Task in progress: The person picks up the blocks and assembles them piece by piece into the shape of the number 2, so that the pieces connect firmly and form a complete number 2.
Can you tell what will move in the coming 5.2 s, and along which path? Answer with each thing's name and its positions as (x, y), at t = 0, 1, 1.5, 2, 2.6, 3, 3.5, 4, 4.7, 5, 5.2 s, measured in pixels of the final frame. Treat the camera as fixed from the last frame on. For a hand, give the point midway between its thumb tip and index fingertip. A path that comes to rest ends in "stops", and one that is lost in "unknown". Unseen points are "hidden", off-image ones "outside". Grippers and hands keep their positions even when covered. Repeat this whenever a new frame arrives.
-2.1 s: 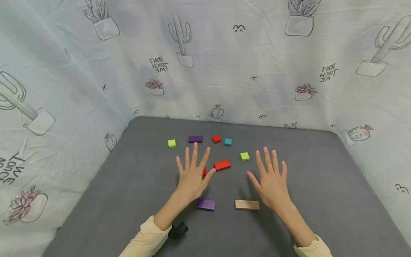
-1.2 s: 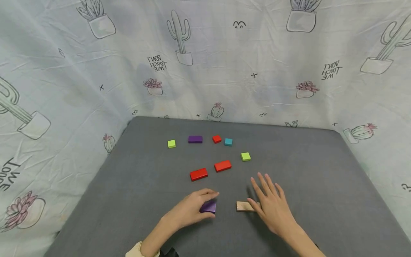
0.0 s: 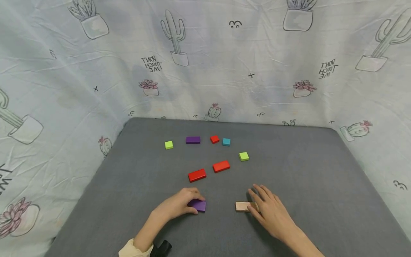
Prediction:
long natural wood block: (247, 206) (246, 205) (239, 202) (233, 197) (226, 198) (224, 202) (222, 206) (219, 208) (217, 209) (210, 209) (211, 208)
right hand: (246, 201) (245, 209) (239, 206) (233, 203) (226, 204) (223, 207) (222, 209) (218, 211) (211, 214) (206, 215) (206, 214)

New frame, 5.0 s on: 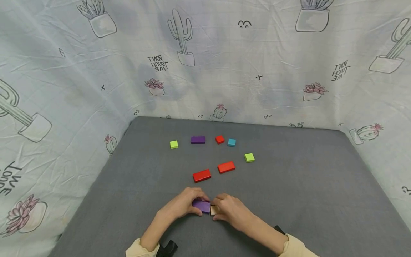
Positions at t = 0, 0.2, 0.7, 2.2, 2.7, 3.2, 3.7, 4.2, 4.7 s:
red rectangular block: (202, 176) (202, 176) (202, 176) (203, 178) (207, 174) (206, 178) (205, 183) (203, 188) (202, 192)
left hand: (204, 211) (204, 210) (203, 210) (201, 179) (204, 176) (203, 180) (202, 185) (199, 191) (200, 195)

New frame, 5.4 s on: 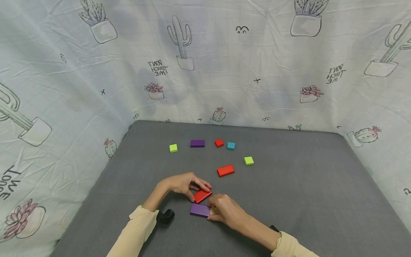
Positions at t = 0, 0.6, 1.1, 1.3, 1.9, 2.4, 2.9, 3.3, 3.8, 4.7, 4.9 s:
red rectangular block: (225, 171) (225, 171) (225, 171) (225, 171) (225, 171) (225, 171) (225, 171) (225, 171) (225, 170) (217, 176) (217, 178)
left hand: (200, 198) (198, 202) (198, 205) stops
right hand: (205, 216) (206, 215) (205, 215) (205, 215) (208, 210) (229, 176) (232, 168) (226, 173) (223, 171) (216, 176) (215, 178)

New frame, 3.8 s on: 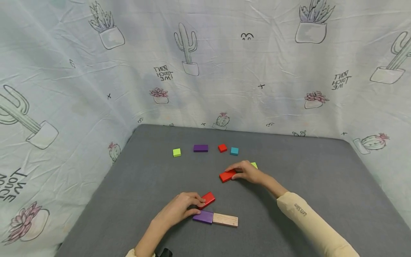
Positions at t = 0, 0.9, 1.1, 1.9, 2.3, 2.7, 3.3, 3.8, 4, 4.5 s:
red rectangular block: (228, 175) (221, 181) (220, 183) (215, 186) stops
right hand: (226, 176) (219, 181) (218, 183) (213, 186) (211, 186) (211, 185) (214, 182) (221, 171) (225, 170) (240, 166)

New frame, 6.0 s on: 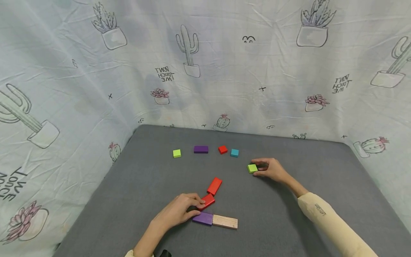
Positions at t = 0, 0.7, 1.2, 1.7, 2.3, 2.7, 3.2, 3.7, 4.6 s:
lime green square block: (252, 168) (251, 167) (249, 158) (241, 150) (228, 156) (223, 164) (223, 168) stops
right hand: (252, 169) (251, 170) (248, 160) (240, 152) (227, 159) (221, 166) (220, 169) stops

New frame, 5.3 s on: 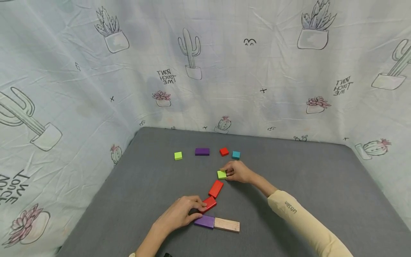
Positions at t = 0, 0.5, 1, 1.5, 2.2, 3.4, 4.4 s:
blue square block: (236, 155) (236, 155) (236, 155) (236, 155) (235, 145) (223, 145) (224, 151)
right hand: (221, 175) (219, 177) (225, 168) (233, 154) (232, 146) (220, 146) (221, 153)

